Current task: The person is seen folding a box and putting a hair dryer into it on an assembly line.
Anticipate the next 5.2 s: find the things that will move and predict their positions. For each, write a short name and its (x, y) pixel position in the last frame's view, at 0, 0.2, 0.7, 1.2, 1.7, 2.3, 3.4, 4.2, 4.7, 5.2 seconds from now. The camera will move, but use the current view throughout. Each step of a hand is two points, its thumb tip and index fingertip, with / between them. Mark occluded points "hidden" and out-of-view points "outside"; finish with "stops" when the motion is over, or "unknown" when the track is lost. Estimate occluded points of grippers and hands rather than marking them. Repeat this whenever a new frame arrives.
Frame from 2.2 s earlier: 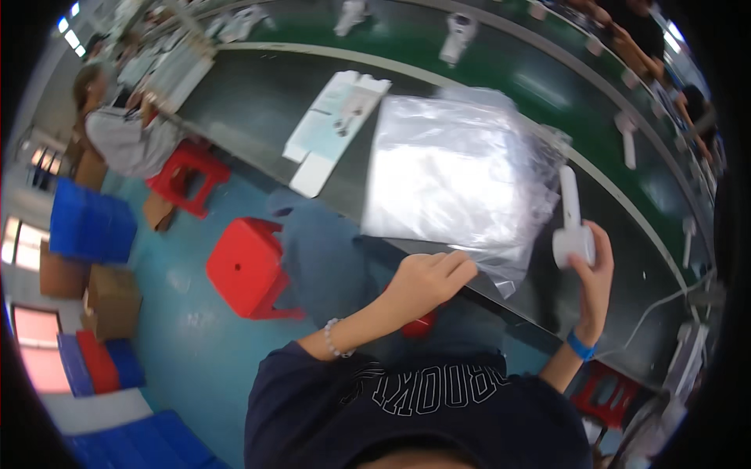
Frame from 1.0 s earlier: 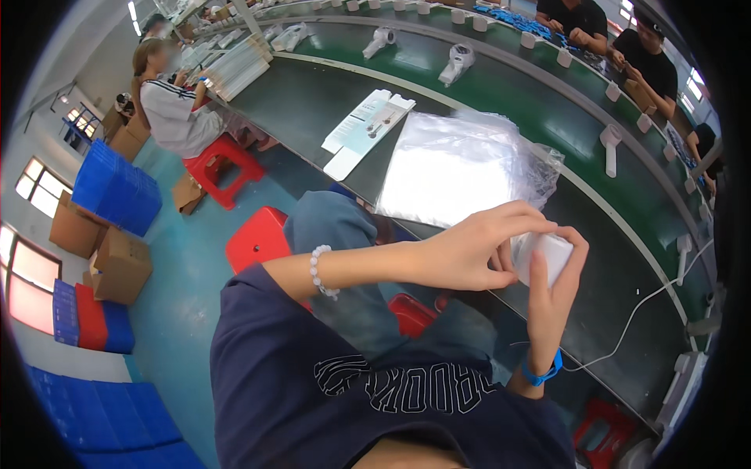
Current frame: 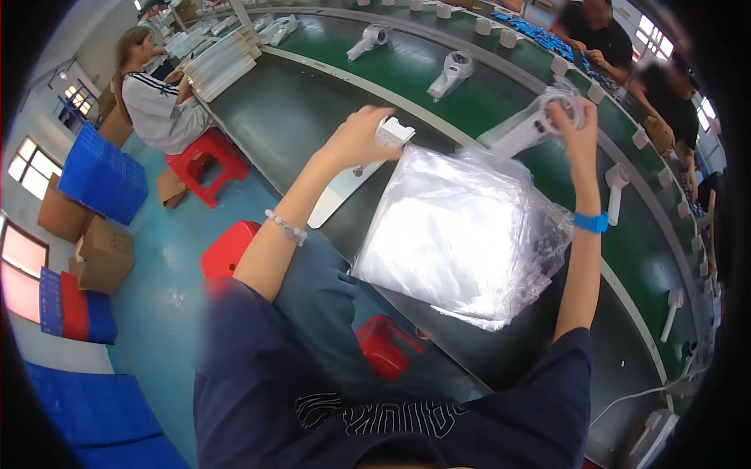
white handheld dryer-shaped fan: (534, 123) (559, 137) stops
white and pale blue product box: (364, 162) (362, 157) (370, 135) (408, 90) (463, 143) (472, 114) (457, 161) (468, 172) (461, 168) (450, 153)
small clear plastic bag: (526, 127) (556, 134) (568, 142) stops
left hand: (404, 153)/(400, 110) (376, 174)/(353, 118) (374, 168)/(348, 106) (403, 130)/(395, 94) (434, 168)/(450, 106) (455, 171)/(426, 76) (455, 190)/(488, 165) (464, 207)/(470, 167) (459, 205)/(472, 156) (450, 193)/(463, 143)
right hand: (551, 109)/(564, 101) (575, 111)/(575, 116) (571, 105)/(577, 107) (525, 158)/(523, 145) (523, 142)/(514, 109) (521, 118)/(505, 75) (513, 135)/(474, 94) (525, 147)/(475, 112) (507, 160)/(481, 123) (491, 153)/(485, 113)

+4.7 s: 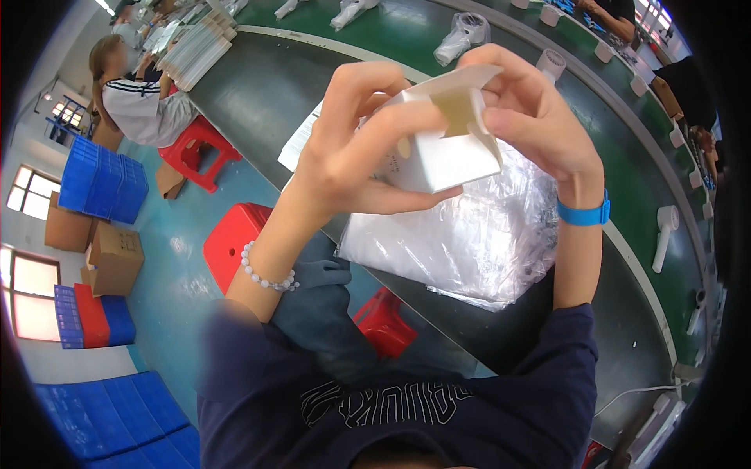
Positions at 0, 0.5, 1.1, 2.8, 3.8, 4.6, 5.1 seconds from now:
white handheld dryer-shaped fan: (549, 67) (549, 67) (549, 67) (549, 67) hidden (571, 340) (570, 362)
white and pale blue product box: (437, 131) (422, 116) (417, 126) (368, 13) (387, 67) stops
left hand: (438, 175)/(440, 117) (427, 161)/(430, 103) (440, 169)/(427, 118) (472, 330)/(506, 303) (490, 297)/(491, 289) (491, 295)/(498, 293) (484, 317)/(493, 313)
right hand: (487, 120)/(453, 77) (468, 112)/(454, 65) (446, 127)/(429, 83) (369, 15)/(384, 1) (475, 25)/(487, 27) (605, 368)/(606, 316) (597, 375)/(602, 328)

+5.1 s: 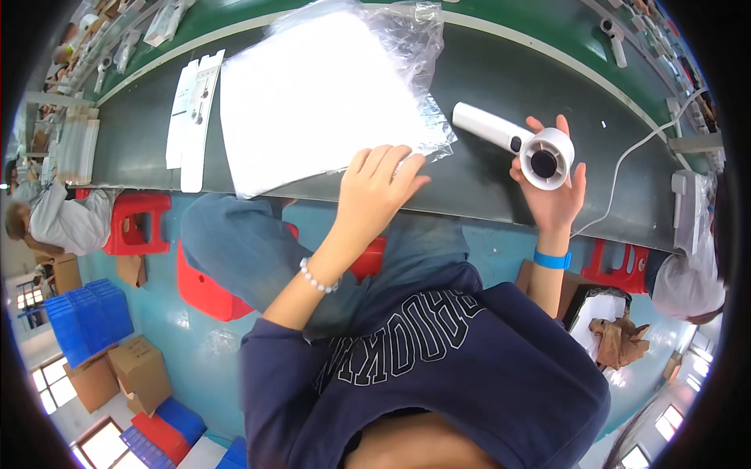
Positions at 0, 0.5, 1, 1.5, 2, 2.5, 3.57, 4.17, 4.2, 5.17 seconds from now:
white handheld dryer-shaped fan: (522, 144) (520, 148) (519, 178) (466, 174) (466, 167) (473, 145) outside outside stops
small clear plastic bag: (432, 131) (429, 136) (431, 131) (430, 134) (432, 128) (443, 121) outside outside stops
small clear plastic bag: hidden hidden hidden hidden hidden hidden (453, 136) (459, 177) (459, 177) (426, 166)
left hand: (414, 173)/(416, 161) (391, 182)/(404, 164) (383, 167)/(393, 147) (377, 163)/(388, 138) (394, 163)/(407, 139) (457, 199)/(470, 145) (456, 221)/(446, 161) (429, 230)/(444, 207) (429, 228)/(443, 206) (387, 198)/(392, 184)
right hand: (585, 162)/(554, 116) (572, 159)/(540, 131) (589, 200)/(554, 142) (513, 201)/(491, 140) (508, 197)/(489, 134) (481, 186)/(499, 116) outside outside outside outside

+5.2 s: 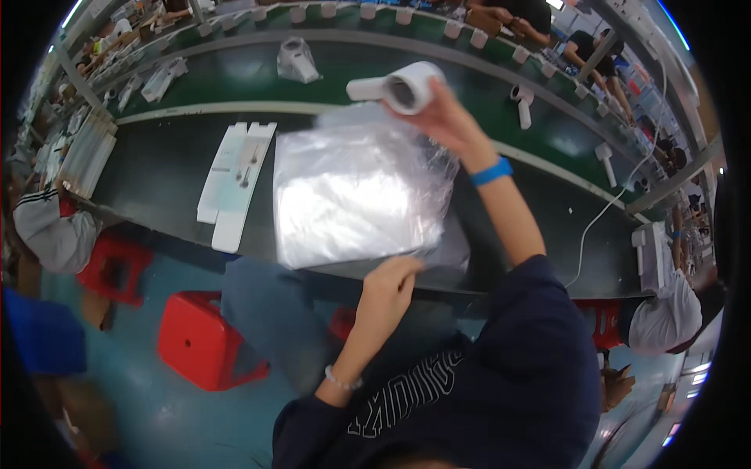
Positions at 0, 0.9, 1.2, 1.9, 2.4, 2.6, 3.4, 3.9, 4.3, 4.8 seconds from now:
white handheld dryer-shaped fan: (394, 89) (487, 245) (494, 240) (454, 182) (410, 76) (407, 82) (311, 64) stops
white and pale blue product box: (236, 178) (236, 178) (236, 178) (236, 178) (238, 174) (233, 178) (272, 80) (248, 83) (298, 84) (296, 76)
small clear plastic bag: (444, 252) (465, 230) (478, 221) (447, 186) (410, 80) (406, 85) (311, 67) stops
left hand: (414, 277)/(419, 265) (469, 271)/(477, 221) (477, 263)/(491, 218) (443, 201)/(442, 145) (264, 178)/(214, 152) (256, 178)/(211, 152) (281, 117)/(250, 91) (267, 113)/(225, 87) (301, 123)/(259, 75) (319, 127)/(248, 81)
right hand: (433, 78)/(400, 75) (494, 258)/(493, 222) (495, 251)/(500, 210) (448, 205)/(451, 186) (418, 58)/(422, 52) (413, 62)/(419, 63) (365, 31)/(376, 12) (360, 80)/(355, 58) (366, 97)/(363, 67) (312, 80)/(299, 44)

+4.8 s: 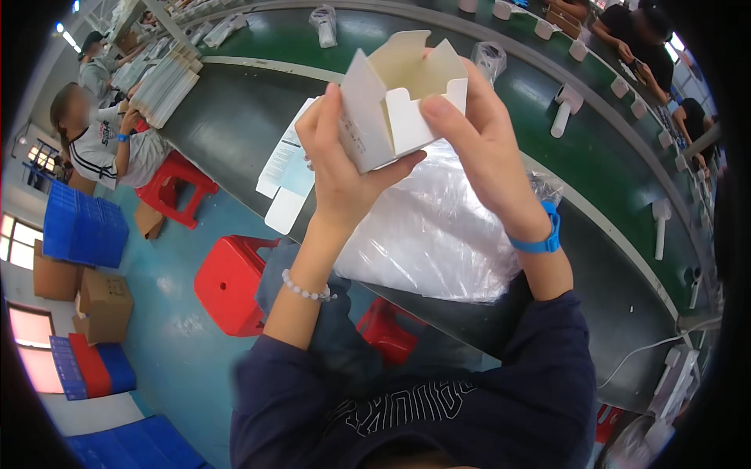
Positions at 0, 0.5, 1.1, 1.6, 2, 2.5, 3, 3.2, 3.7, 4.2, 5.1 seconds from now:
white handheld dryer-shaped fan: (564, 110) (564, 110) (564, 110) (564, 110) (564, 110) (564, 110) hidden hidden hidden (601, 301) (563, 383)
white and pale blue product box: (397, 103) (405, 149) (405, 159) (396, 156) (411, 25) (320, 34) stops
small clear plastic bag: hidden hidden hidden hidden hidden hidden hidden hidden (503, 285) (501, 296) (516, 303)
left hand: (415, 151)/(336, 88) (417, 171)/(407, 140) (411, 170)/(393, 143) (415, 172)/(376, 151) (436, 185)/(415, 175) (473, 317)/(496, 303) (479, 305)/(493, 274) (475, 296)/(486, 267) (476, 281)/(474, 277) (489, 274)/(485, 273) (465, 314)/(479, 306)
right hand: (415, 124)/(409, 55) (454, 112)/(389, 69) (429, 154)/(416, 128) (423, 152)/(403, 113) (431, 63)/(441, 0) (435, 47)/(444, 28) (500, 55)/(506, 36) (475, 58)/(490, 34) (483, 95)/(516, 63) (592, 234)/(614, 191) (574, 384)/(599, 320)

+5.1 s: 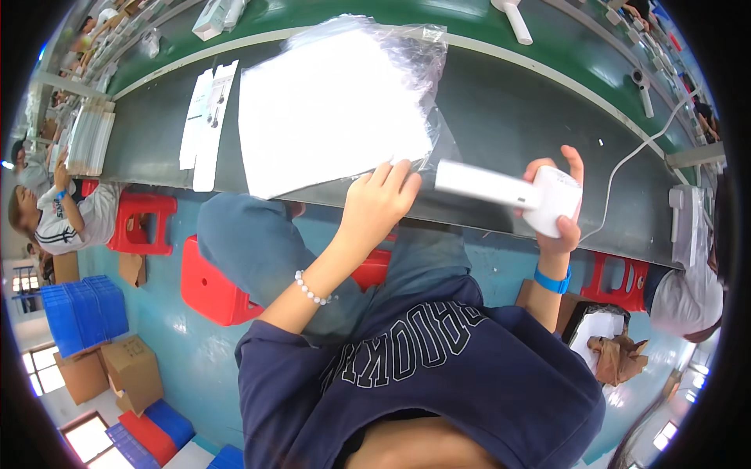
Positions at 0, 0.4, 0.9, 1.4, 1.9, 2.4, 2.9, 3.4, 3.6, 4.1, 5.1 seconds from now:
white handheld dryer-shaped fan: (524, 196) (503, 196) (489, 174) (475, 126) outside outside outside outside outside outside hidden
small clear plastic bag: (437, 147) (447, 131) (457, 139) (478, 116) outside outside outside outside outside outside hidden
large pack of clear plastic bags: (337, 109) (337, 109) (337, 109) (337, 109) (335, 111) (327, 113) (260, 94) (314, 94) (294, 99) (317, 85) (322, 96)
stack of small clear plastic bags: hidden hidden hidden hidden (389, 137) (389, 137) (364, 94) (378, 131) (380, 112) (388, 113) (406, 149)
left hand: (401, 190)/(411, 176) (433, 188)/(446, 159) (472, 214)/(498, 156) (488, 147)/(510, 80) (361, 40)/(347, 39) (324, 22)/(328, 50) (221, 43)/(247, 39) (253, 10)/(268, 32) (242, 24)/(257, 45) (253, 12)/(275, 21) (411, 224)/(408, 183)
right hand: (560, 216)/(557, 140) (515, 215)/(543, 150) (501, 206)/(524, 141) (463, 175)/(504, 103) outside outside (329, 56)/(325, 38) (382, 108)/(376, 72) (383, 106)/(373, 71) (386, 74)/(380, 45) outside

